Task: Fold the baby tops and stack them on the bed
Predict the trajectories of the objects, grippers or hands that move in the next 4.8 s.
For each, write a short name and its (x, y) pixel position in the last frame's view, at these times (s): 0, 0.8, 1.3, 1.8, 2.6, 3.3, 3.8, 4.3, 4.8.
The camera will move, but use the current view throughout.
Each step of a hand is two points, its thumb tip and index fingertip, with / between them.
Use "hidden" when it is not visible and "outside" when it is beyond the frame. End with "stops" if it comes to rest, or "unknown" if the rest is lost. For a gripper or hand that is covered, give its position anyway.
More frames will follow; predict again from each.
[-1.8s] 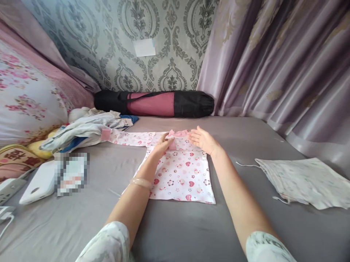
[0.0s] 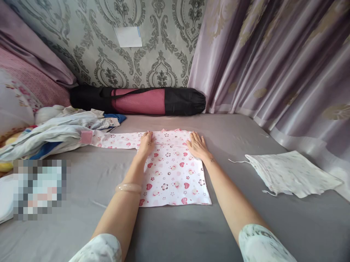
white baby top with pink heart and flower print: (173, 167) (167, 167) (169, 168) (169, 167) (168, 167) (169, 167) (168, 164) (165, 165) (169, 163)
left hand: (152, 139)/(155, 134) (166, 139)/(165, 131) (166, 142)/(166, 135) (166, 142)/(164, 135) (163, 140)/(159, 135) (161, 140)/(156, 135) (157, 142)/(154, 135) (110, 139)/(113, 136) (86, 139)/(80, 136)
right hand: (188, 141)/(191, 134) (170, 139)/(169, 131) (168, 141)/(165, 134) unknown

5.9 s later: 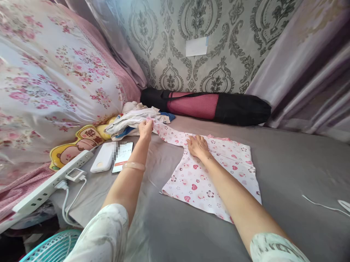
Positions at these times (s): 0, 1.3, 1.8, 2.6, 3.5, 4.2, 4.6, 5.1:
left hand: (151, 121)/(150, 123) (202, 125)/(202, 132) (224, 140)/(224, 147) (194, 146)/(197, 137) (211, 145)/(211, 138) (211, 144)/(209, 137) (207, 145)/(203, 139) (201, 139)/(196, 134)
right hand: (188, 140)/(190, 138) (222, 141)/(215, 140) (224, 137)/(217, 141) (237, 143)/(239, 141) (216, 147)/(214, 139) (219, 147)/(219, 139) (222, 147)/(224, 142) (234, 146)/(240, 143)

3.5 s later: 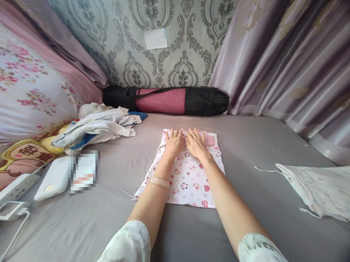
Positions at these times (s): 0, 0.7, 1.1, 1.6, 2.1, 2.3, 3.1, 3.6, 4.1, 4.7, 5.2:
left hand: (183, 138)/(183, 131) (183, 137)/(181, 130) (180, 138)/(176, 133) (173, 134)/(169, 130) (172, 134)/(168, 131) (175, 133)/(171, 129) (171, 134)/(173, 129) (155, 132)/(156, 126) stops
right hand: (188, 139)/(186, 132) (191, 138)/(191, 131) (194, 138)/(195, 133) (203, 136)/(208, 131) (205, 136)/(210, 133) (200, 135)/(203, 129) (191, 136)/(192, 130) (178, 136)/(182, 130) (168, 135)/(172, 129) (164, 136)/(167, 130) (159, 137)/(161, 132)

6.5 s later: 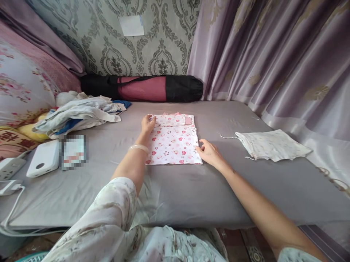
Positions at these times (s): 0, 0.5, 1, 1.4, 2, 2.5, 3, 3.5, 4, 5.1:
white baby top with pink heart and flower print: (172, 140) (168, 141) (169, 140) (168, 136) (169, 128) (171, 125) stops
left hand: (155, 117)/(153, 116) (139, 135)/(136, 133) (137, 160)/(137, 151) (136, 157)/(140, 148) (145, 123)/(142, 129) (145, 117)/(147, 119) (147, 115)/(148, 116) (148, 114)/(146, 118) (150, 124)/(146, 121) (168, 123)/(167, 118)
right hand: (197, 147)/(199, 142) (195, 157)/(193, 151) (202, 163)/(194, 157) (197, 148)/(198, 152) (195, 125)/(195, 130) (193, 118)/(193, 120) (192, 115)/(194, 117) (193, 116)/(195, 118) (192, 121)/(196, 122) (170, 123)/(168, 117)

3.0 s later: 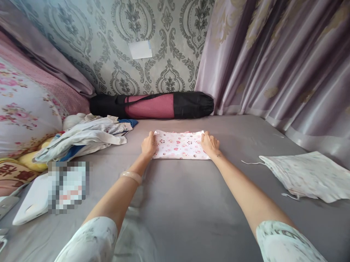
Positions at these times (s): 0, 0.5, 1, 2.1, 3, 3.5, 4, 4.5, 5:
left hand: (153, 136)/(155, 137) (154, 135)/(153, 138) (157, 147)/(152, 143) (177, 144)/(175, 138) (166, 140)/(160, 136) (167, 139)/(161, 135) (167, 139)/(161, 134) (171, 142)/(165, 136) (175, 141)/(171, 134)
right hand: (204, 135)/(205, 136) (204, 135)/(206, 137) (205, 143)/(208, 142) (179, 145)/(177, 137) (194, 139)/(198, 134) (193, 139)/(197, 133) (193, 139)/(196, 134) (188, 141)/(190, 136) (186, 140)/(186, 134)

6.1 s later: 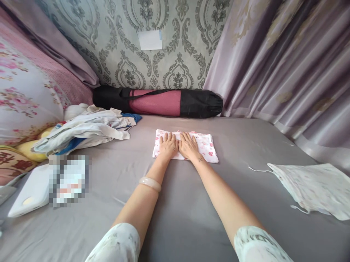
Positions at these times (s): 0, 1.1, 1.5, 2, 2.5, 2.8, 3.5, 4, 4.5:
left hand: (177, 141)/(174, 135) (161, 130)/(162, 131) (155, 130)/(157, 130) (151, 129)/(153, 129) (146, 129)/(149, 128) (147, 129)/(150, 128) (150, 129)/(153, 128) (167, 141)/(168, 135) (165, 140)/(170, 133)
right hand: (180, 141)/(180, 133) (173, 139)/(176, 132) (163, 138)/(167, 132) (162, 138)/(166, 132) (156, 137)/(157, 132) (155, 138)/(156, 132) (155, 142)/(157, 136) (168, 140)/(170, 134) (176, 138)/(178, 132)

